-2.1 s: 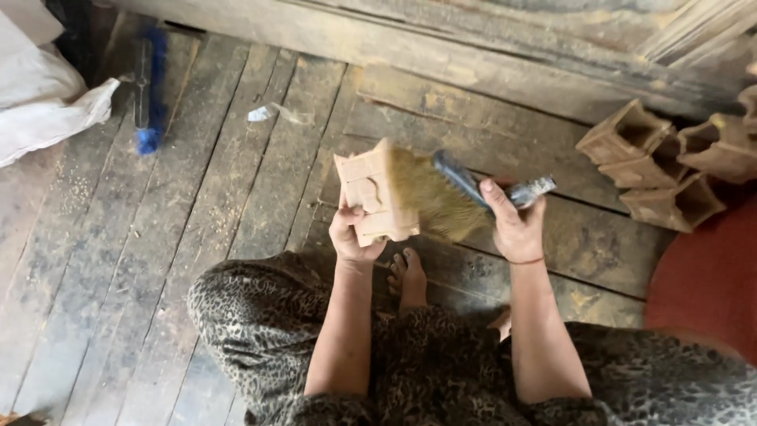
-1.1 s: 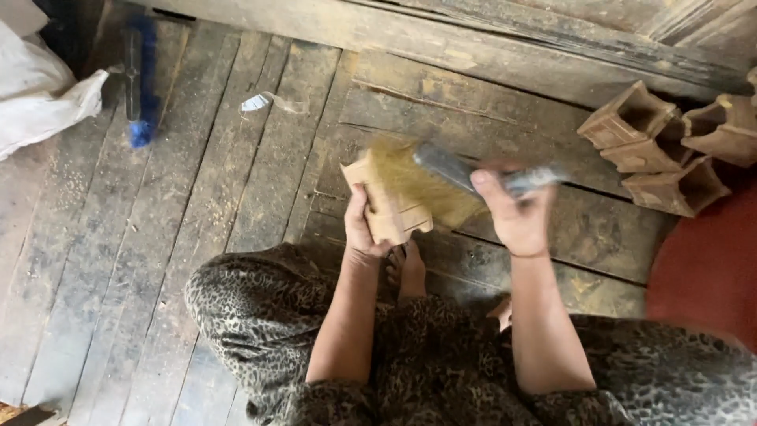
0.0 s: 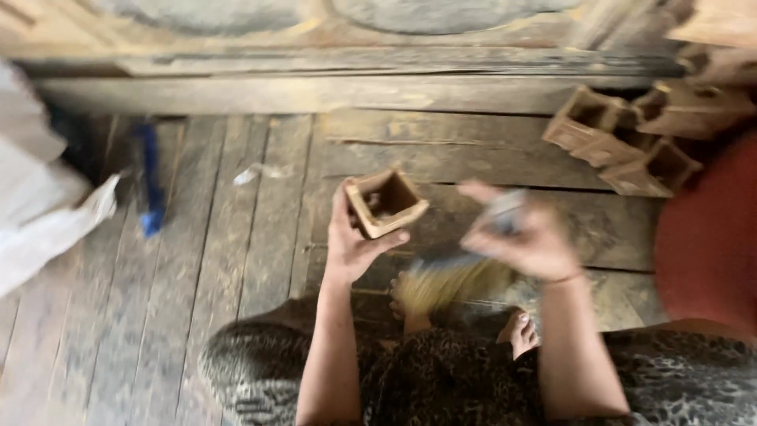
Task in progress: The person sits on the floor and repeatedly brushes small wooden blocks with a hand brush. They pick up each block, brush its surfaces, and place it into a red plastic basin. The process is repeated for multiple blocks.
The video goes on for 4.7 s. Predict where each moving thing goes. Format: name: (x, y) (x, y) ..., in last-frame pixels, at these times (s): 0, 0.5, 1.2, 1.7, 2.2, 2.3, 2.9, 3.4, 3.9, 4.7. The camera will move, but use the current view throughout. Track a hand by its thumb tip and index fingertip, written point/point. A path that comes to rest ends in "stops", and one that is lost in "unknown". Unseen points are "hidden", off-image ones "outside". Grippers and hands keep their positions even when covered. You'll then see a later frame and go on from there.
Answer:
hand brush with straw bristles: (464, 263) (570, 222) outside (634, 134) (405, 174) (428, 158) (374, 161) (305, 178) (363, 211) (385, 211)
hollow carved wooden block: (386, 204) (619, 153) outside outside stops
hollow carved wooden block: (721, 21) (721, 21) (732, 10) (464, 151) (355, 218) (346, 227) (303, 227) (277, 205) (316, 236) (334, 228)
left hand: (417, 231)/(367, 168) (611, 181)/(604, 92) (703, 48)/(683, 42) (432, 149)/(424, 125) (303, 187)/(337, 170) (290, 195)/(324, 178) (261, 224)/(260, 208) (276, 216)/(257, 217) (266, 225)/(281, 196) (282, 225)/(322, 202)
right hand: (468, 237)/(471, 184) (604, 213)/(632, 194) outside (661, 158)/(657, 153) (424, 172)/(442, 170) (435, 153)/(455, 155) (392, 155)/(401, 159) (336, 186)/(339, 192) (391, 184)/(413, 183) (399, 210)/(402, 213)

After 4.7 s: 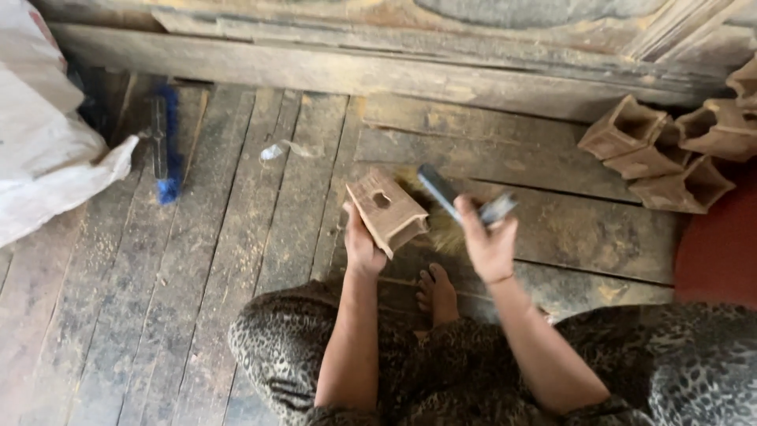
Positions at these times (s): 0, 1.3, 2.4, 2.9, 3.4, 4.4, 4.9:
hand brush with straw bristles: (444, 199) (469, 189) (590, 248) outside (729, 138) (517, 209) (415, 243)
hollow carved wooden block: (387, 211) (387, 216) (628, 177) hidden hidden hidden hidden
hollow carved wooden block: (717, 130) (717, 130) (717, 130) (717, 130) hidden hidden (411, 215)
left hand: (336, 202)/(375, 184) (356, 207)/(383, 190) (587, 177)/(560, 135) (430, 219)/(426, 200) (368, 258)/(358, 246) (334, 215)/(330, 206) (345, 239)/(385, 239)
right hand: (459, 198)/(460, 202) (482, 195)/(486, 194) (625, 230)/(650, 221) (524, 263)/(507, 263) (441, 264)/(442, 256) unknown

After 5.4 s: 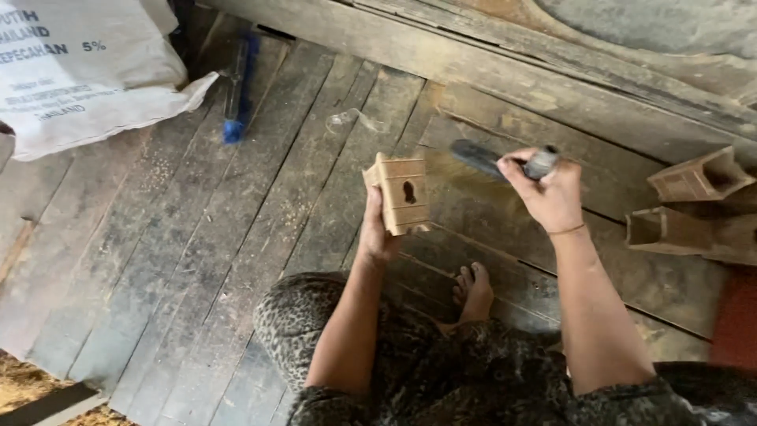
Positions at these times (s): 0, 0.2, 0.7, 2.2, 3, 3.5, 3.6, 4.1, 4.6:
hand brush with straw bristles: (483, 161) (444, 162) (492, 166) (474, 191) (477, 194) (478, 196) (474, 199) (498, 187) (546, 165)
hollow carved wooden block: (399, 194) (404, 186) (392, 189) (414, 183) (417, 211) (425, 202) (422, 201) (424, 204) (427, 212)
left hand: (375, 180)/(404, 170) (379, 172)/(398, 157) (399, 186)/(371, 159) (400, 210)/(401, 190) (395, 195)/(427, 188) (393, 185)/(427, 191) (390, 183)/(426, 187) (404, 198)/(422, 184) (403, 195)/(435, 195)
right hand: (497, 161)/(504, 161) (489, 159)/(496, 160) (505, 170)/(510, 172) (491, 192)/(492, 190) unknown

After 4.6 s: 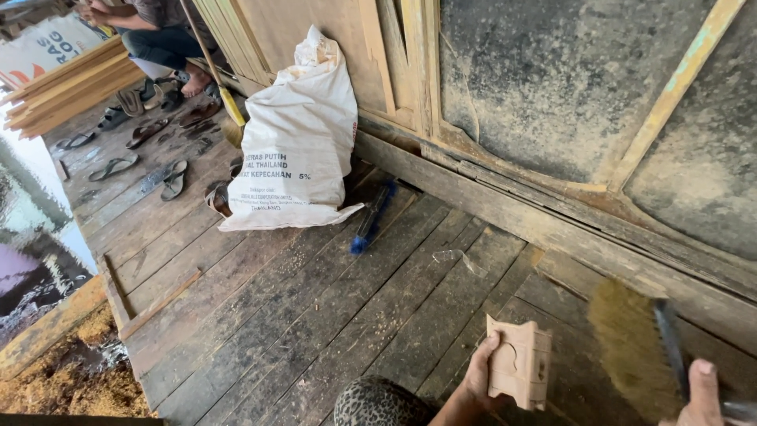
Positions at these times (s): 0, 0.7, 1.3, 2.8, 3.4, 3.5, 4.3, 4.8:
hand brush with straw bristles: (653, 349) (614, 352) (590, 334) outside outside (635, 417) (614, 329) (514, 361)
hollow carved wooden block: (518, 361) (500, 338) (533, 335) hidden hidden hidden hidden hidden
hollow carved wooden block: outside outside outside outside outside (596, 366) (500, 357) (490, 333)
left hand: (498, 336)/(529, 345) (476, 315)/(505, 322) (537, 367)/(510, 305) (521, 365)/(519, 341) (529, 353)/(527, 343) (518, 336)/(523, 344) (483, 340)/(497, 305) (471, 308)/(476, 312)
right hand: (685, 365)/(670, 386) (642, 365)/(648, 365) (616, 328)/(623, 344) outside outside (622, 424)/(650, 389) (603, 322)/(627, 341) (609, 351)/(629, 367)

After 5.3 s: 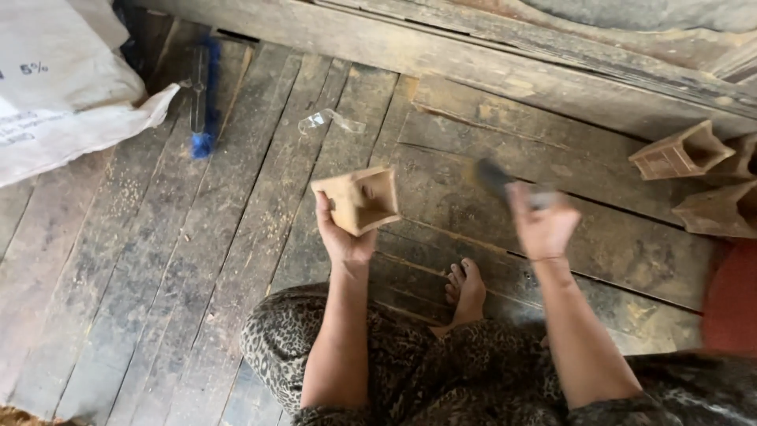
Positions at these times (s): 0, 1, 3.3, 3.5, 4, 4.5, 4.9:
hand brush with straw bristles: (499, 185) (453, 185) outside outside (633, 190) (508, 248) (449, 186)
hollow carved wooden block: (358, 200) (401, 202) outside outside hidden hidden hidden
hollow carved wooden block: (679, 151) (679, 151) (679, 151) (679, 151) (672, 154) (470, 215) (397, 203)
left hand: (317, 185)/(344, 172) (399, 225)/(365, 164) (481, 237)/(477, 196) (463, 223)/(456, 193) (414, 230)/(406, 208) (415, 196)/(428, 190) (366, 182)/(398, 172)
right hand: (506, 184)/(525, 199) (508, 168)/(528, 171) outside outside (649, 167)/(665, 182) (500, 207)/(502, 201) (513, 176)/(521, 171)

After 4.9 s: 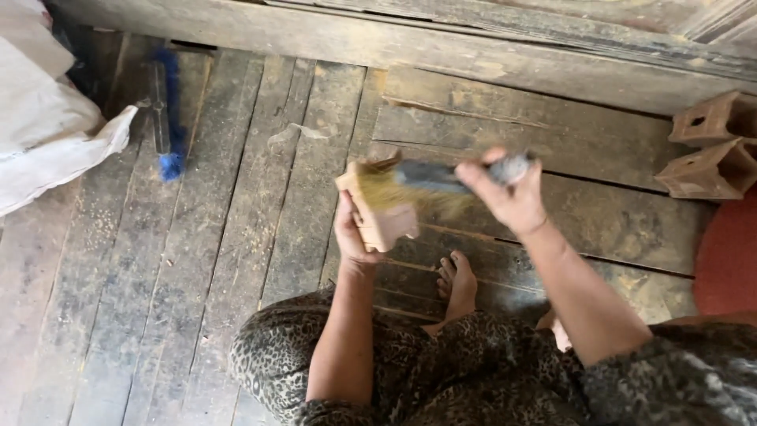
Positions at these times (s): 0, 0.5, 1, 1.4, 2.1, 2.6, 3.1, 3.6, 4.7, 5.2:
hand brush with straw bristles: (428, 183) (440, 136) (465, 123) (390, 180) (415, 168) (416, 193) (414, 200) (428, 180) (490, 273) outside
hollow carved wooden block: (378, 204) (370, 205) (366, 192) (359, 183) (346, 181) (351, 199) (354, 190) (357, 208) (475, 218) hidden
left hand: (343, 187)/(376, 171) (347, 196)/(365, 184) (390, 200)/(320, 159) (392, 197)/(322, 158) (332, 193)/(343, 168) (331, 183)/(312, 165) (324, 193)/(356, 168) (334, 188)/(350, 172) (467, 234)/(433, 177) (434, 213)/(419, 191)
right hand: (492, 167)/(501, 161) (471, 117)/(496, 134) (437, 148)/(461, 154) (423, 170)/(445, 173) (476, 158)/(486, 166) (435, 193)/(454, 195) (517, 176)/(515, 171) (462, 187)/(478, 192) (497, 238)/(502, 226) outside

